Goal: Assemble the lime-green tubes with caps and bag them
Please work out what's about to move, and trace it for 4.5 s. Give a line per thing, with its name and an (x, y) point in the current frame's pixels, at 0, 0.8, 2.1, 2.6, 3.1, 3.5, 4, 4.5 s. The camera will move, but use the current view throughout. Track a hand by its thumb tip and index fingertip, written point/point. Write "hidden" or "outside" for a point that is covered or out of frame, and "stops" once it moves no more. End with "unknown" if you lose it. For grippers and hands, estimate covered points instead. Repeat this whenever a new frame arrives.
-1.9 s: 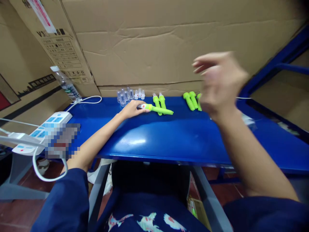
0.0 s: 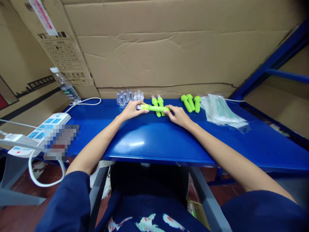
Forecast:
lime-green tube with cap: (154, 108) (155, 106) (162, 95) (175, 96) (169, 106) stops
left hand: (149, 112)/(146, 106) (143, 96)/(141, 82) (142, 98)/(144, 86) (129, 93)/(125, 88) (130, 98)/(131, 94) (130, 100)/(133, 98) (134, 100)/(137, 98) (137, 96)/(139, 93)
right hand: (164, 111)/(163, 110) (164, 111)/(161, 108) (167, 106)/(167, 107) (168, 102)/(172, 108) (166, 108)/(173, 118) (165, 109)/(169, 107) (181, 105)/(182, 104) (183, 106)/(184, 105)

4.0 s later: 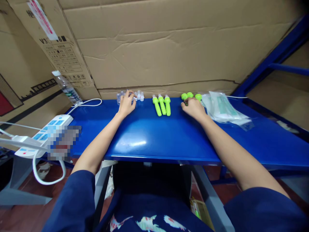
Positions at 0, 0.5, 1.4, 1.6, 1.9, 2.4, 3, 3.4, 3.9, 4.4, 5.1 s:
lime-green tube: (186, 101) (186, 101) (184, 106) (182, 105) (180, 103) (178, 104) (180, 103) (180, 101) (165, 105) (161, 106) (162, 105)
white cap with clear tip: (142, 97) (142, 97) (145, 101) (148, 102) (147, 100) (146, 102) (146, 103) (144, 101) (143, 101) (147, 102) (148, 104)
left hand: (134, 100)/(137, 98) (137, 96)/(139, 93) (145, 99)/(143, 98) (147, 99)/(145, 99) (143, 98)/(144, 98) (142, 100)/(142, 101) (141, 100)/(142, 102) (140, 98)/(140, 101) (139, 97)/(141, 97) (144, 98)/(144, 101) (148, 104)/(148, 102)

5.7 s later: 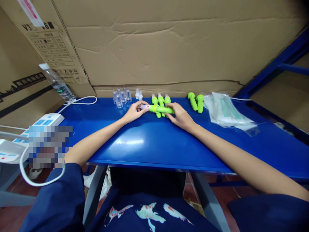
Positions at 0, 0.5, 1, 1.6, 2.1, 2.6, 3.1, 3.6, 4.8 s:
left hand: (150, 108)/(149, 106) (149, 107)/(147, 104) (148, 107)/(146, 104) (143, 99)/(145, 104) (144, 101)/(144, 104) (144, 102)/(145, 105) (148, 107)/(146, 106) (149, 111)/(147, 107) (147, 107)/(143, 91)

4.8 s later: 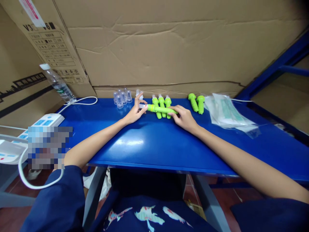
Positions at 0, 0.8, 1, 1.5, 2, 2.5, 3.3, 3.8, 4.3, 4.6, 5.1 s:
lime-green tube: (162, 110) (180, 103) (178, 107) stops
lime-green tube: (194, 102) (194, 102) (194, 102) (194, 102) (193, 100) (188, 105) (174, 100) (166, 106) (164, 107) (164, 107) (162, 109)
white cap with clear tip: (144, 106) (180, 86) (172, 98) (173, 96) stops
white cap with clear tip: (141, 95) (141, 95) (141, 95) (141, 95) (142, 97) (143, 100) (142, 103) (149, 104) (148, 104) (148, 105) (146, 106)
left hand: (147, 108)/(143, 92) (145, 104)/(144, 93) (146, 105)/(145, 95) (147, 106)/(147, 97) (140, 97)/(143, 90) (143, 99)/(145, 95) (143, 102)/(141, 103) (148, 103)/(146, 102) (148, 103)/(146, 103) (148, 104)/(145, 103) (149, 105)/(147, 106)
right hand: (169, 113)/(166, 110) (178, 102)/(178, 109) (175, 105)/(181, 114) (175, 105)/(180, 110) (189, 106)/(195, 104) (185, 108)/(193, 111) (178, 107)/(178, 103) (174, 110)/(171, 105) (173, 111)/(169, 106) (173, 111)/(169, 106) (171, 112)/(167, 108)

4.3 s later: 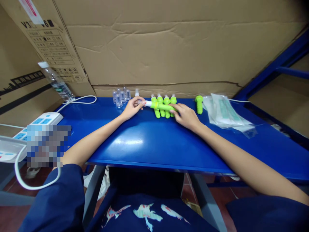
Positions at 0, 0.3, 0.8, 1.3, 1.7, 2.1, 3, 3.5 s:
lime-green tube: (163, 106) (163, 107) (161, 108) (162, 108) (162, 108) (161, 107) (183, 94) (183, 104)
white cap with clear tip: (147, 103) (147, 104) (145, 106) (145, 106) (144, 105) (144, 104) (189, 73) (183, 90)
right hand: (171, 111)/(168, 106) (171, 111)/(168, 106) (169, 112)/(166, 108) (169, 113)/(167, 108) (168, 112)/(167, 107) (168, 111)/(166, 106) (178, 102)/(180, 103) (181, 107)/(183, 111)

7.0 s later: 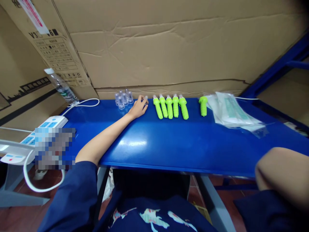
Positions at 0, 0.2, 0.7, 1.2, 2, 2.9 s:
lime-green tube: (203, 106) (203, 106) (200, 104) (198, 102) (169, 100) (162, 106)
white cap with clear tip: (146, 99) (145, 99) (144, 100) (144, 103) (148, 99) (147, 105)
left hand: (147, 106)/(148, 104) (146, 105)/(147, 103) (145, 105)/(149, 103) (145, 105)/(148, 97) (147, 95)/(146, 99) (154, 103)/(153, 105)

